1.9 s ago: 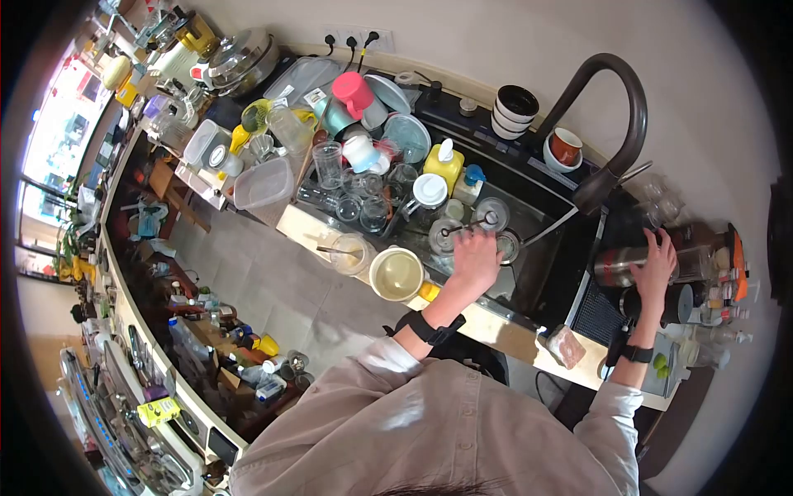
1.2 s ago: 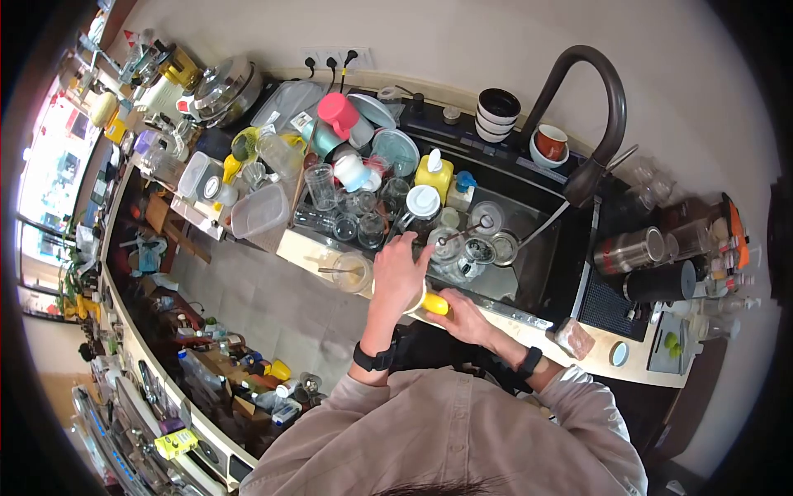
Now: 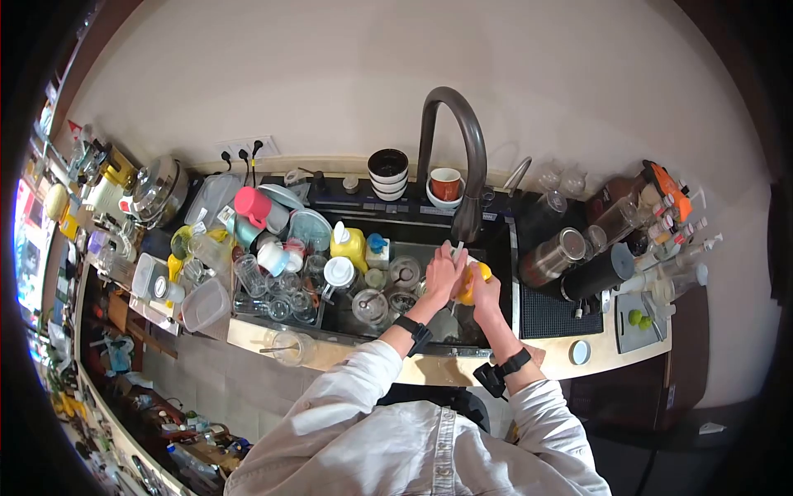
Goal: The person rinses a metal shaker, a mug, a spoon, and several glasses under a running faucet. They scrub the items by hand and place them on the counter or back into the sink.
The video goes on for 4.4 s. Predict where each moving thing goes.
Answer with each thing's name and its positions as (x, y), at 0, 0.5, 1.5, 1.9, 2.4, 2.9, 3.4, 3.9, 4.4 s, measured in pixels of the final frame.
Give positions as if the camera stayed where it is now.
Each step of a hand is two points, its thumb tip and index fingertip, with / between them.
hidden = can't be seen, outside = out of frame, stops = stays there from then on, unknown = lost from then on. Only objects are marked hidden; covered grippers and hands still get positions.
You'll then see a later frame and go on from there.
striped mug with yellow handle: (460, 279) (437, 272) (450, 267) (437, 268) (438, 268) (464, 275) (473, 283) (437, 288) (459, 290)
left hand: (462, 251)/(447, 242) (416, 260)/(446, 258) (424, 263)/(446, 259) (417, 254)/(438, 256) (420, 256)/(426, 253) (462, 269)/(446, 243) (470, 263)/(467, 260) (437, 260)/(445, 269) (473, 287)/(452, 253)
right hand: (473, 265)/(469, 274) (438, 253)/(452, 258) (479, 270)/(477, 277) (443, 264)/(441, 254) (461, 245)/(449, 247) (484, 259)/(472, 264) (485, 266)/(477, 272) (443, 260)/(442, 273) (451, 254)/(457, 264)

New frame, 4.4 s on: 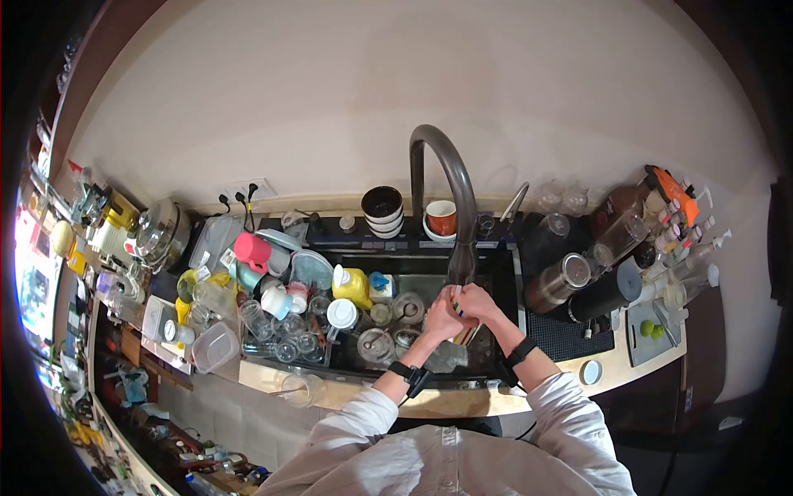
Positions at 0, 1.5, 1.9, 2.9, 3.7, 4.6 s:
striped mug with yellow handle: (463, 324) (438, 313) (438, 316) (461, 311) (462, 319) (458, 324)
left hand: (476, 322)/(453, 288) (420, 295)/(444, 296) (416, 294)/(439, 296) (445, 296)/(442, 283) (469, 288)/(459, 275) (462, 295)/(452, 298)
right hand: (453, 289)/(459, 297) (441, 296)/(434, 298) (431, 320)/(422, 309) (482, 290)/(468, 294) (483, 295)/(473, 306) (462, 303)/(465, 311)

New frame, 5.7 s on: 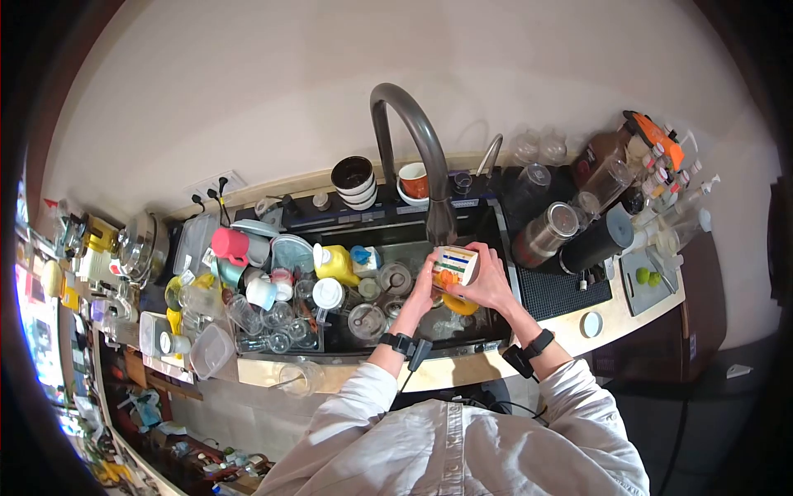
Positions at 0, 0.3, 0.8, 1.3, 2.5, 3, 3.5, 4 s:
striped mug with yellow handle: (455, 269) (448, 285) (456, 279) (468, 275) (555, 287) (562, 287) stops
clear glass: (394, 280) (394, 280) (394, 280) (394, 280) (398, 277) (435, 257) (433, 271) (448, 282)
dark wooden spoon: (380, 298) (380, 298) (380, 298) (380, 298) hidden (450, 283) (455, 312) (464, 265)
left hand: (434, 252)/(450, 259) (434, 254)/(452, 257) (438, 258)/(449, 261) (438, 273)/(442, 279) (409, 291)/(393, 256) (452, 259)/(418, 252) (459, 275)/(422, 261) (448, 267)/(440, 268)
right hand: (454, 290)/(471, 248) (458, 309)/(458, 265) (456, 304)/(473, 251) (464, 297)/(488, 250) (560, 307)/(566, 259) (451, 290)/(452, 282) (461, 321)/(464, 322) (463, 268)/(463, 277)

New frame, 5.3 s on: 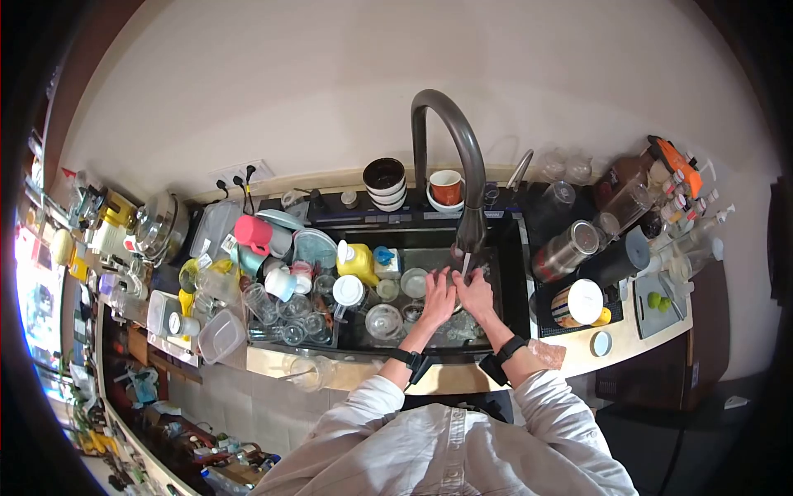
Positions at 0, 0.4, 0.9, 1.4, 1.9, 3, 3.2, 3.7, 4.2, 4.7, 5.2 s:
clear glass: (456, 290) (453, 290) (436, 277) (469, 285) (464, 292) (452, 292) (452, 288) (467, 283) (449, 294) (455, 293) (463, 288)
dark wooden spoon: (478, 275) (469, 287) (461, 304) (505, 309) (501, 295) (452, 269) (474, 282) (490, 264) (487, 268) (455, 273) (516, 292)
left hand: (456, 289)/(448, 268) (462, 299)/(437, 284) (455, 274)/(429, 269) (466, 267)/(468, 280) (451, 280)/(471, 287) (436, 274)/(459, 279) (435, 271)/(458, 273) (456, 266)/(455, 269) (458, 281)/(463, 298) (461, 297)/(458, 282) (463, 297)/(459, 278)
right hand: (454, 273)/(471, 278) (463, 281)/(471, 280) (473, 303)/(475, 305) (505, 311)/(508, 312) (513, 300)/(515, 297) (455, 278)/(463, 272) (467, 285)/(470, 279) (476, 283)/(482, 278) (477, 294)/(479, 288) (462, 282)/(463, 280) (474, 282)/(479, 277)

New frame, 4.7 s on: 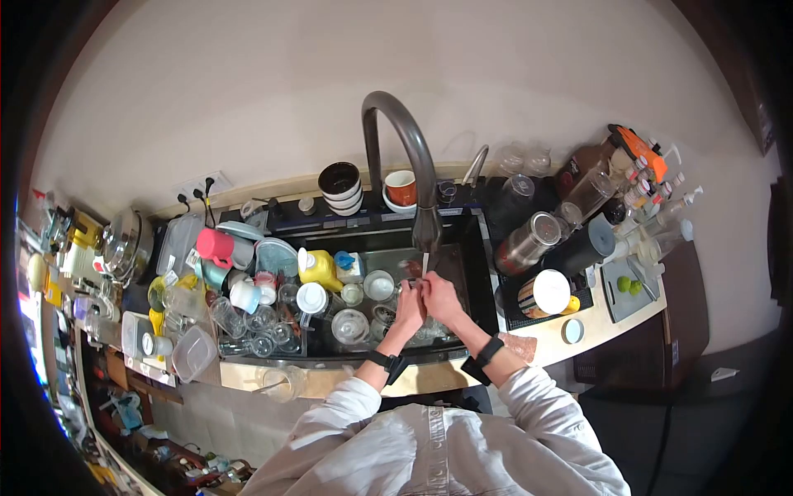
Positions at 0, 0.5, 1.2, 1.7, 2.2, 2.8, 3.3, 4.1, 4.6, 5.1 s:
clear glass: (419, 293) (426, 287) (433, 281) (448, 269) (528, 183) (527, 186) (525, 182) (515, 189) stops
dark wooden spoon: (418, 273) (480, 287) (443, 280) (463, 254) (552, 166) (547, 162) (538, 161) (528, 166) (415, 282) (432, 282)
left hand: (425, 296)/(421, 281) (427, 296)/(421, 278) (439, 298)/(428, 263) (442, 298)/(430, 284) (424, 304)/(415, 304) (417, 302)/(411, 299) (425, 304)/(420, 300) (418, 280)/(421, 282) (398, 268)/(418, 275) (419, 272)/(426, 274)
right hand: (424, 281)/(426, 280) (437, 281)/(442, 276) (430, 292)/(440, 278) (454, 266)/(470, 255) (544, 177)/(553, 167) (544, 170)/(555, 163) (534, 171)/(545, 165) (520, 171)/(533, 156) (411, 280)/(414, 267) (428, 287)/(434, 280)

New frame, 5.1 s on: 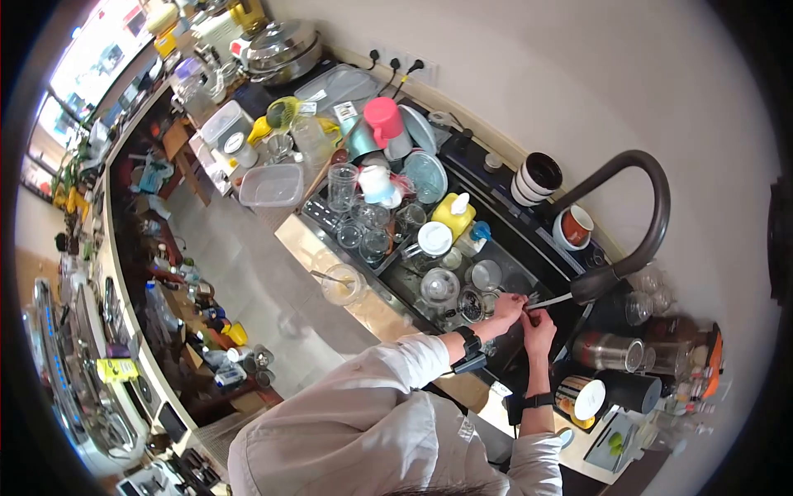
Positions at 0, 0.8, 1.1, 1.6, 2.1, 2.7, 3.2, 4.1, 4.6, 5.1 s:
dark wooden spoon: (527, 312) (495, 296) (479, 271) (414, 233) (400, 226) (399, 238) (394, 235) (397, 228) (390, 226) (386, 230)
left hand: (523, 296)/(525, 301) (500, 285)/(488, 284) (490, 264)/(476, 255) (378, 273)/(371, 267) (334, 301)/(308, 276) (355, 306)/(325, 273) (357, 304)/(327, 269) (355, 302)/(327, 270) (359, 304)/(328, 268) (360, 306)/(334, 274)
right hand: (523, 314)/(531, 314) (491, 306)/(493, 303) (474, 284)/(477, 273) (410, 231)/(409, 241) (398, 208)/(403, 208) (396, 235)/(402, 229) (394, 229)/(397, 227) (397, 209)/(401, 213) (392, 212)/(395, 214) (451, 281)/(455, 274)

